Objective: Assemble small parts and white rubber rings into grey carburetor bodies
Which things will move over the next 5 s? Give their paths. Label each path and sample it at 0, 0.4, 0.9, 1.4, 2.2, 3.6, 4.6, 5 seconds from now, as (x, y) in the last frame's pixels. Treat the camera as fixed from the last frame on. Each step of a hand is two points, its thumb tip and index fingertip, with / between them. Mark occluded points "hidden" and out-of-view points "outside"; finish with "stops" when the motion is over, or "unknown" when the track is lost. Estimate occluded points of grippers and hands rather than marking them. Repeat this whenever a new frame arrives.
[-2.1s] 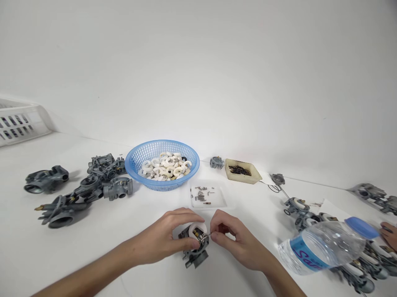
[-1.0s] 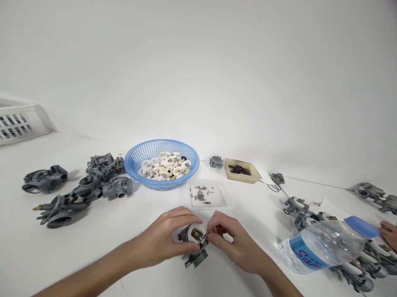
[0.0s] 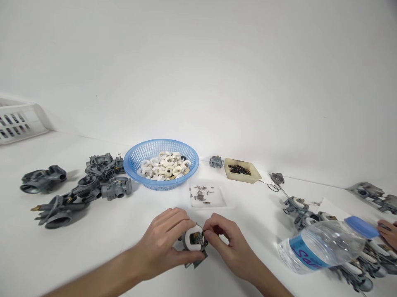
thin metal pin: (203, 233) hidden hidden hidden hidden hidden (211, 228) (209, 231)
left hand: (204, 254)/(197, 229) (204, 256)/(193, 227) (206, 260)/(196, 230) (206, 258)/(196, 228) (206, 260)/(200, 225) (200, 245)/(203, 224) (191, 241)/(205, 216) (188, 247)/(207, 229)
right hand: (211, 230)/(206, 239) (209, 244)/(206, 230) (210, 241)/(206, 229) (208, 243)/(205, 234) (210, 244)/(208, 236) (215, 221)/(213, 215) (213, 218)/(217, 214) (210, 224)/(212, 222)

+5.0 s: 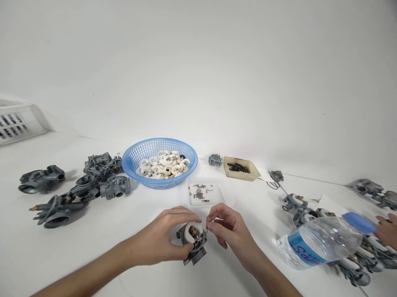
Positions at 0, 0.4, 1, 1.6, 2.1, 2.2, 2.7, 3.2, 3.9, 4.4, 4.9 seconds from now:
left hand: (186, 245)/(205, 227) (187, 247)/(206, 229) (199, 267)/(199, 236) (195, 250)/(193, 229) (194, 250)/(194, 230) (195, 251)/(194, 230) (194, 251)/(193, 231) (193, 248)/(193, 232) (196, 250)/(193, 231) (197, 253)/(194, 231) (193, 262)/(194, 228)
right hand: (208, 222)/(210, 220) (207, 224)/(208, 226) (206, 223)/(208, 225) (206, 218)/(207, 224) (204, 220)/(204, 224) (203, 221)/(204, 224) (203, 222)/(202, 226) (202, 223)/(199, 226) (207, 229)/(194, 225) (208, 232)/(198, 227) (207, 236)/(198, 230)

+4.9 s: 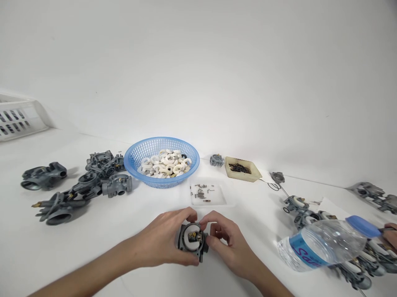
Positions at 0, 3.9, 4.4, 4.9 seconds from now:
grey carburetor body: (44, 176) (44, 176) (49, 179) (107, 191)
left hand: (195, 262)/(196, 228) (94, 168)/(103, 161) (46, 179)/(50, 171) (86, 218)/(103, 181)

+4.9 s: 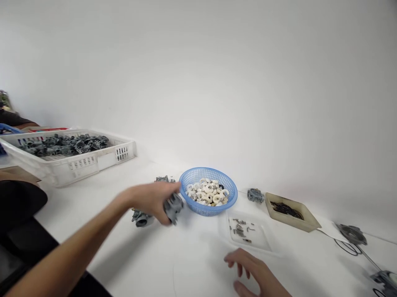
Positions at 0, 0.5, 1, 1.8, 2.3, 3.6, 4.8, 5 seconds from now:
grey carburetor body: (173, 207) (250, 257) (256, 256) (245, 267) (242, 261) (253, 274) (247, 280) (249, 279)
left hand: (167, 224)/(175, 199) (242, 266)/(249, 257) outside/(241, 232) (241, 291)/(247, 250) (240, 285)/(242, 254) outside/(255, 266) outside/(247, 275) outside/(248, 275)

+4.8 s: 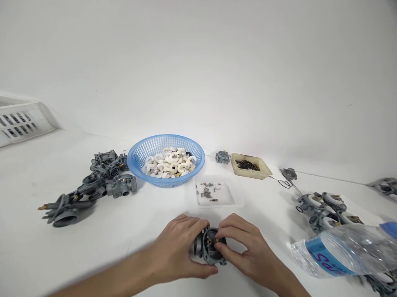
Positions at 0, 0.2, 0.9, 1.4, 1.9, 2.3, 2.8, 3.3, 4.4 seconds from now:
left hand: (213, 274)/(210, 236) (210, 266)/(211, 236) (214, 272)/(208, 237) (208, 264)/(215, 235) (212, 274)/(209, 234) (214, 274)/(208, 234) (215, 277)/(210, 232) (216, 274)/(205, 234) (223, 268)/(201, 249)
right hand: (221, 241)/(215, 243) (222, 242)/(212, 241) (218, 243)/(209, 240) (221, 241)/(209, 243) (235, 211)/(228, 210) (216, 194)/(215, 196) (202, 191)/(209, 191) (177, 164)/(181, 161) (159, 165)/(163, 160)

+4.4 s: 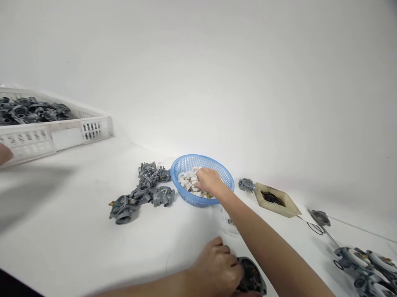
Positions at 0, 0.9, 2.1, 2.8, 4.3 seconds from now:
white ring: hidden (261, 250) (262, 270) (248, 274) (247, 275)
right hand: (194, 181)/(196, 177) (265, 253)/(261, 251) (261, 259)/(245, 274) (266, 222)/(255, 223) (233, 219)/(235, 214)

